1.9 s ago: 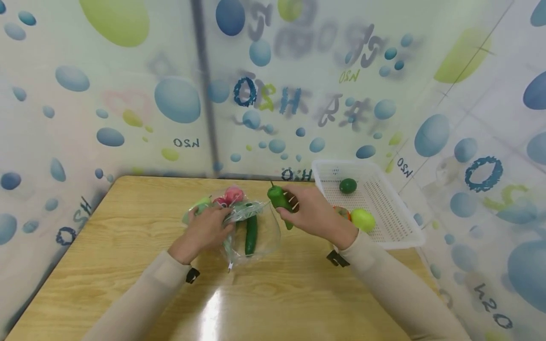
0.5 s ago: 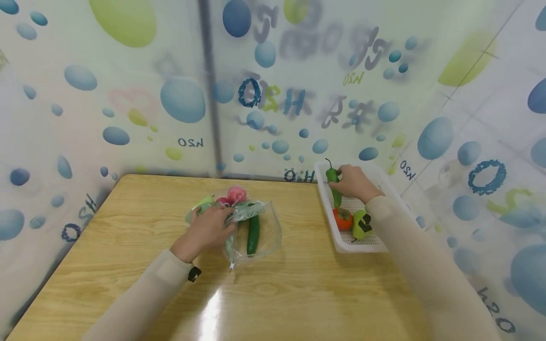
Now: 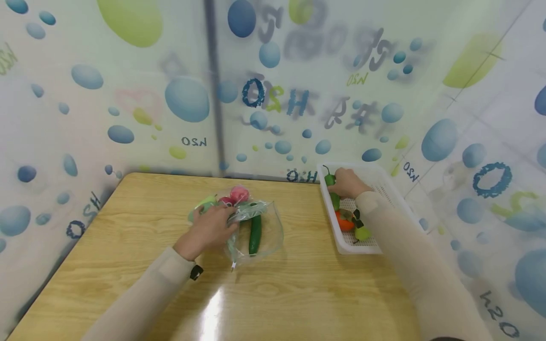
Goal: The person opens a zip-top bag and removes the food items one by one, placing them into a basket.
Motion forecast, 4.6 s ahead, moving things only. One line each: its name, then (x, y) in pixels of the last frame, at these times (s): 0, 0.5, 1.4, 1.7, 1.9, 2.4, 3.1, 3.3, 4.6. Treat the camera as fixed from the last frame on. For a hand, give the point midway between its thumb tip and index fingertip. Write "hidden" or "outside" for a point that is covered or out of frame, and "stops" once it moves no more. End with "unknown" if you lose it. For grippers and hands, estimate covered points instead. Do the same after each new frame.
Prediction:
right hand: (327, 187) (327, 188) (314, 185) (294, 196) (281, 204) (245, 233) (246, 239) (246, 237) (256, 224)

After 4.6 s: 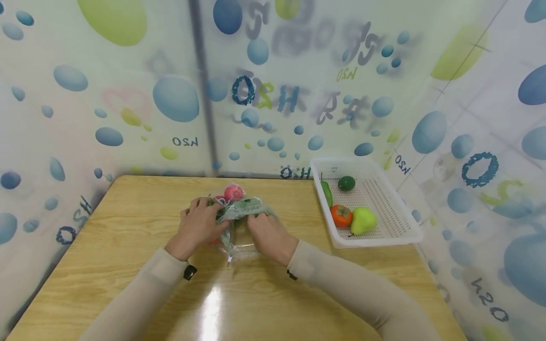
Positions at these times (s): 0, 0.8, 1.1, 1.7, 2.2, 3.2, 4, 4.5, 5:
cucumber: (244, 222) (248, 223) (248, 223) (258, 212) (274, 194) (307, 177) (349, 173) (364, 183) (364, 196)
right hand: (250, 223) (258, 223) (257, 218) (274, 204) (289, 193) (318, 181) (357, 188) (368, 194) (369, 192)

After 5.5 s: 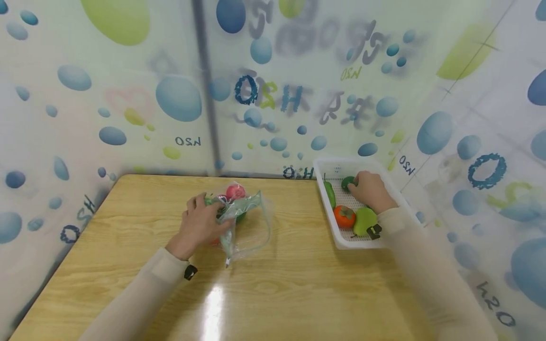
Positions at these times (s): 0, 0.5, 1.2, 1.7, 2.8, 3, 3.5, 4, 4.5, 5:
dark green avocado: (240, 218) (240, 218) (240, 218) (240, 218) (240, 229) (241, 230) (246, 228) (255, 230) (266, 221) (288, 200)
right hand: (349, 189) (313, 183) (237, 233) (238, 220) (228, 229) (229, 230) (233, 231) (242, 233) (252, 224) (275, 202)

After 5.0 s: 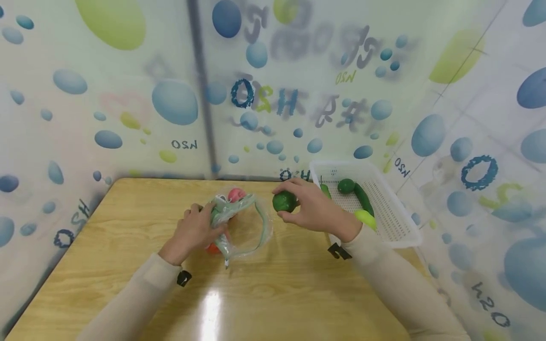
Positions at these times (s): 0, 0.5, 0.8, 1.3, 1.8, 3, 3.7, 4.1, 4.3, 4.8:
dark green avocado: (284, 202) (322, 181) (335, 181) (339, 192) (339, 198) stops
orange persimmon: (214, 248) (214, 248) (214, 248) (214, 248) (214, 248) (214, 248) (214, 248) (214, 248) (229, 231) (232, 234)
left hand: (215, 215) (215, 215) (214, 215) (214, 216) (214, 214) (219, 234) stops
right hand: (271, 204) (311, 182) (326, 183) (333, 197) (334, 202) (271, 221) (236, 234) (227, 236) stops

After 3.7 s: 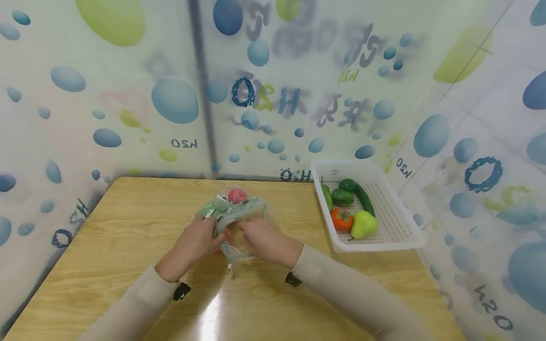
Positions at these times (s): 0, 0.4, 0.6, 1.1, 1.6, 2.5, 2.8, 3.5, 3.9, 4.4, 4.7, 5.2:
orange persimmon: (228, 236) (228, 236) (231, 237) (233, 239) (234, 243) (238, 249) (240, 250) (253, 238) (262, 233) (294, 215) (317, 199) (343, 189)
left hand: (216, 238) (216, 238) (216, 237) (215, 237) (217, 229) (220, 228) (219, 229) (216, 228) (218, 223) (226, 216) (225, 217) (220, 219)
right hand: (236, 235) (227, 237) (226, 237) (223, 237) (220, 235) (221, 238) (221, 237) (234, 234) (245, 232) (276, 212) (301, 199) (332, 191)

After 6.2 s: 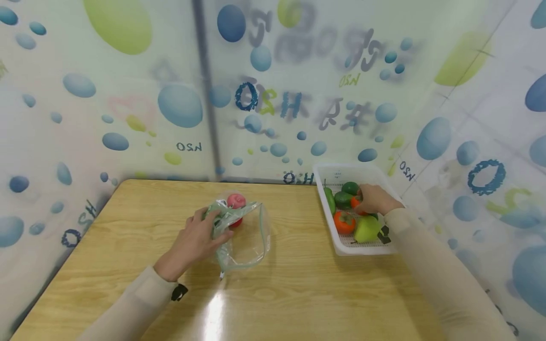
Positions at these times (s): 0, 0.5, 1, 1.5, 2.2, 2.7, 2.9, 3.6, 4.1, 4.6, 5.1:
green pear: hidden hidden hidden hidden hidden (228, 228) (232, 228) (236, 232) (236, 233) (237, 237) (241, 240)
right hand: (354, 204) (342, 195) (303, 198) (249, 229) (239, 236) (234, 224) (229, 223) (227, 228) (226, 231) (227, 233) (232, 241)

